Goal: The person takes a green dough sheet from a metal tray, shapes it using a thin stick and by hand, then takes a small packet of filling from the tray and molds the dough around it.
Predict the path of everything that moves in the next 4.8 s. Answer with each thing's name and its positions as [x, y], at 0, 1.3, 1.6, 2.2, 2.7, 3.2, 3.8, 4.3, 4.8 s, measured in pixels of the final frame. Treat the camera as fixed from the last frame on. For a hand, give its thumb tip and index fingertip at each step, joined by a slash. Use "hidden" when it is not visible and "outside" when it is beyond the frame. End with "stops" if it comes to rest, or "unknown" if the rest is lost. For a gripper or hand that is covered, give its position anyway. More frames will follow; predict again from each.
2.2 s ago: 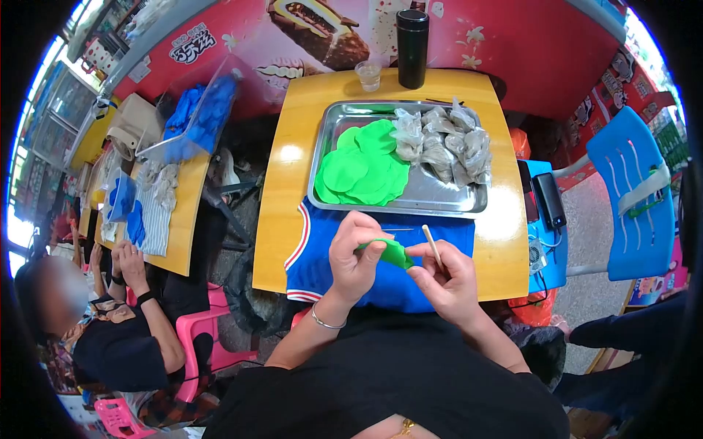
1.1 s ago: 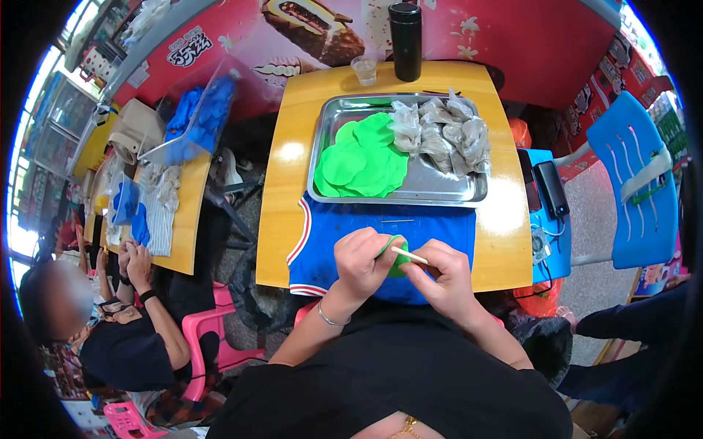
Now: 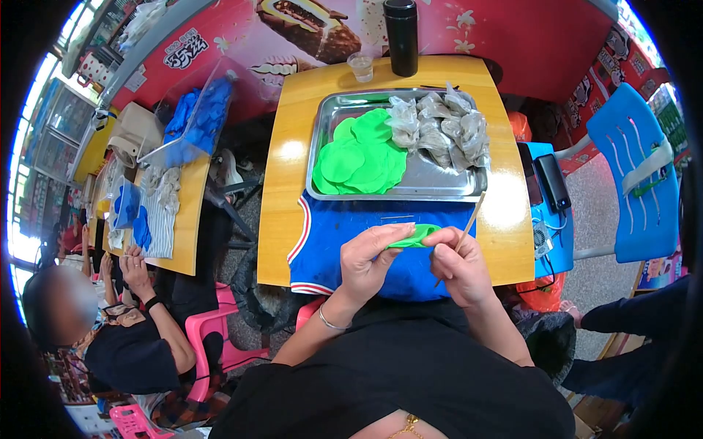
green fabric-like pouch sheet: [413, 236] [369, 235] [369, 240] [393, 271] [398, 281] [392, 300] [394, 302] [393, 296] [376, 298]
thin wooden stick: [462, 236] [435, 222] stops
small clear packet of filling: [403, 132] [403, 132] [399, 126] [423, 233] [416, 223] [411, 245] [417, 248] [416, 253] [404, 266]
left hand: [405, 248]/[408, 230] [347, 214]/[363, 220] [349, 211]/[368, 220] [419, 239]/[418, 219] [398, 235]/[404, 227] [401, 271]/[414, 249] [414, 254]/[420, 248] [403, 248]/[411, 249] [406, 258]/[411, 256]
right hand: [436, 248]/[428, 244] [422, 134]/[420, 124] [412, 120]/[413, 112] [416, 207]/[412, 201] [429, 225]/[424, 214] [408, 236]/[421, 232] [422, 206]/[426, 202] [423, 227]/[421, 218] [404, 287]/[394, 254]

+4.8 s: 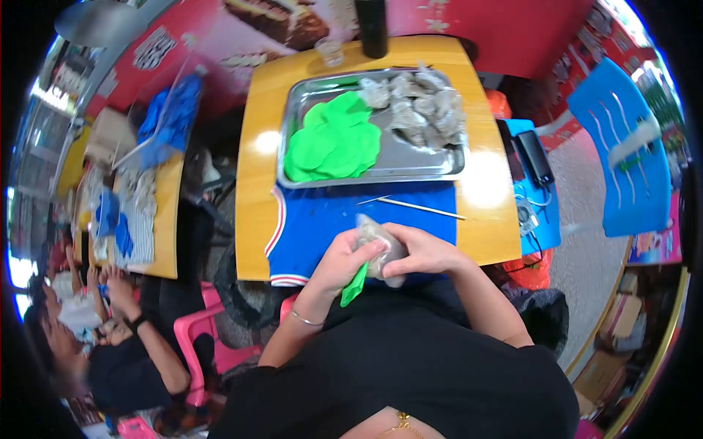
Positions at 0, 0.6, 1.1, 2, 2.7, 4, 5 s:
green fabric-like pouch sheet: [355, 285] [358, 280] [375, 277] [364, 251] [377, 299] [372, 297] [366, 299]
small clear packet of filling: [381, 250] [379, 232] [345, 225] [308, 212] hidden [349, 248] [349, 255]
left hand: [382, 242]/[388, 239] [372, 244]/[362, 224] [356, 225]/[364, 212] [320, 206]/[325, 195] [388, 247]/[389, 251] [370, 244]/[359, 267] [374, 247]/[374, 260]
right hand: [383, 272]/[370, 239] [383, 236]/[378, 230] [363, 230]/[360, 206] [322, 214]/[318, 185] [342, 255]/[347, 245] [371, 213]/[367, 203] [365, 243]/[353, 242]

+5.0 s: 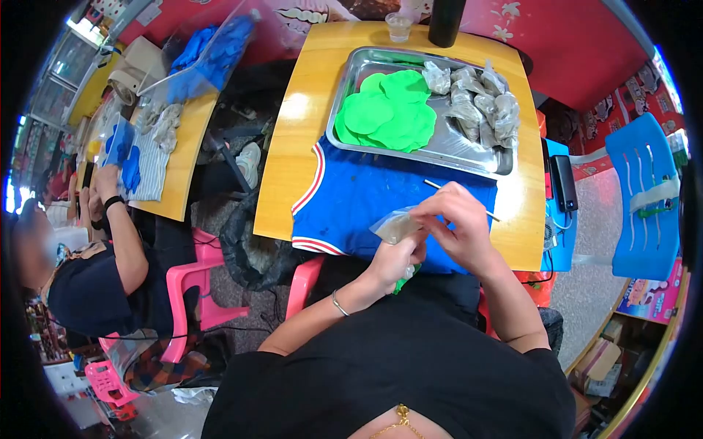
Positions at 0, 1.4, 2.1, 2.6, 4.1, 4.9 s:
green fabric-like pouch sheet: [404, 279] [403, 289] [413, 267] [416, 265] [426, 223] [419, 221]
small clear packet of filling: [397, 228] [408, 243] [400, 211] [396, 208] [476, 199] [466, 199]
left hand: [425, 226]/[421, 239] [438, 254]/[431, 257] [406, 198]/[427, 214] [405, 196]/[420, 188] [411, 215]/[413, 207] [408, 206]/[407, 202]
right hand: [425, 218]/[418, 213] [405, 233]/[422, 234] [429, 211]/[422, 203] [433, 222]/[431, 214] [476, 211]/[475, 186] [456, 214]/[461, 198]

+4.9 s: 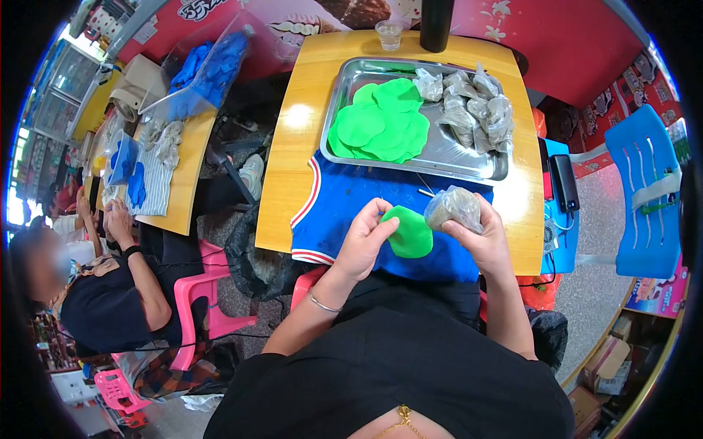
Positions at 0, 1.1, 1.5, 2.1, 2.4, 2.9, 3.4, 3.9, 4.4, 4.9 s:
green fabric-like pouch sheet: [409, 233] [412, 245] [417, 247] stops
small clear packet of filling: [455, 210] [437, 218] [439, 218] [443, 221] [444, 226] [446, 223] [446, 231] [448, 236] stops
left hand: [398, 218]/[397, 214] [412, 221]/[414, 228] [418, 225]/[414, 231] [416, 220]/[418, 227] [419, 220]/[420, 228] [418, 217]/[421, 226] [418, 215]/[419, 223] [417, 219]/[418, 225] stops
right hand: [444, 225]/[450, 209] [428, 235]/[435, 224] [434, 232]/[441, 221] [436, 233]/[442, 227] [437, 238]/[441, 227] [438, 236]/[441, 227] [438, 236]/[443, 230] [446, 233]/[440, 228] [438, 238]/[437, 237] [438, 241]/[438, 234]

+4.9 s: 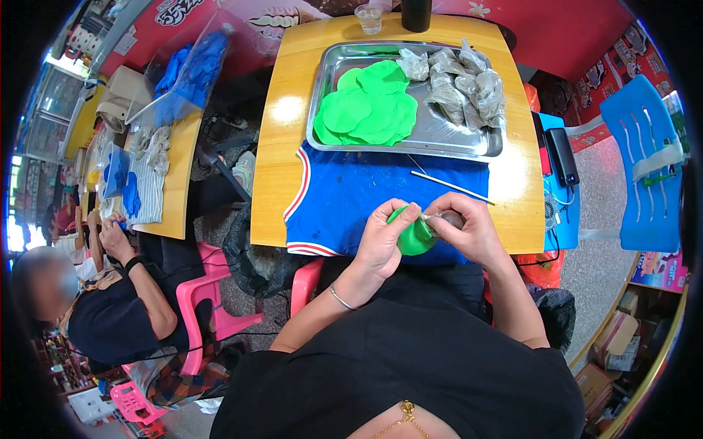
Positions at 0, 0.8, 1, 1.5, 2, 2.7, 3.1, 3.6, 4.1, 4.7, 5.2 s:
green fabric-like pouch sheet: [414, 234] [416, 239] [417, 240] [418, 238] [419, 229] [422, 228] [433, 226] [415, 233] [405, 227] [404, 227] [405, 234]
left hand: [412, 205]/[410, 213] [417, 214]/[414, 220] [418, 216]/[415, 222] [433, 226]/[428, 231] [308, 416]/[444, 372] outside [454, 242]/[455, 219] [430, 245]/[424, 226] [415, 227]/[414, 212] [404, 210]/[406, 209] [413, 217]/[413, 213]
right hand: [433, 223]/[433, 216] [434, 233]/[433, 226] [436, 235]/[435, 229] [434, 232]/[440, 217] [430, 227]/[434, 225] [429, 219]/[436, 223] [432, 227]/[433, 221] [429, 228]/[434, 219] [437, 241]/[432, 203] [434, 226]/[430, 209] [426, 232]/[428, 217]

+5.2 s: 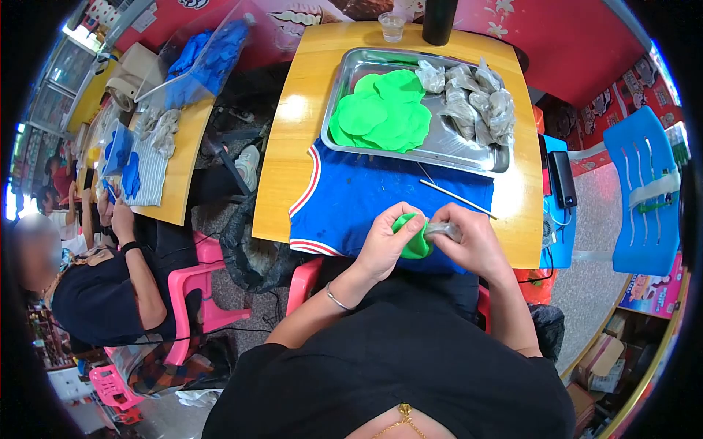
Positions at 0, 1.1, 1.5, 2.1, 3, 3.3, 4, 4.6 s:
green fabric-like pouch sheet: [414, 238] [422, 240] [419, 244] [423, 239] [429, 240] [429, 243] [425, 239] [420, 235]
left hand: [423, 223]/[424, 219] [426, 227]/[429, 223] [424, 222]/[424, 226] [414, 212]/[419, 218] [417, 218]/[419, 221] [415, 218]/[420, 220] [412, 215]/[415, 215] [410, 213]/[410, 215]
right hand: [435, 238]/[438, 224] [444, 237]/[438, 225] [437, 247]/[434, 237] [440, 234]/[441, 215] [441, 222]/[442, 198] [441, 218]/[442, 197] [440, 221]/[443, 210] [439, 232]/[435, 223]

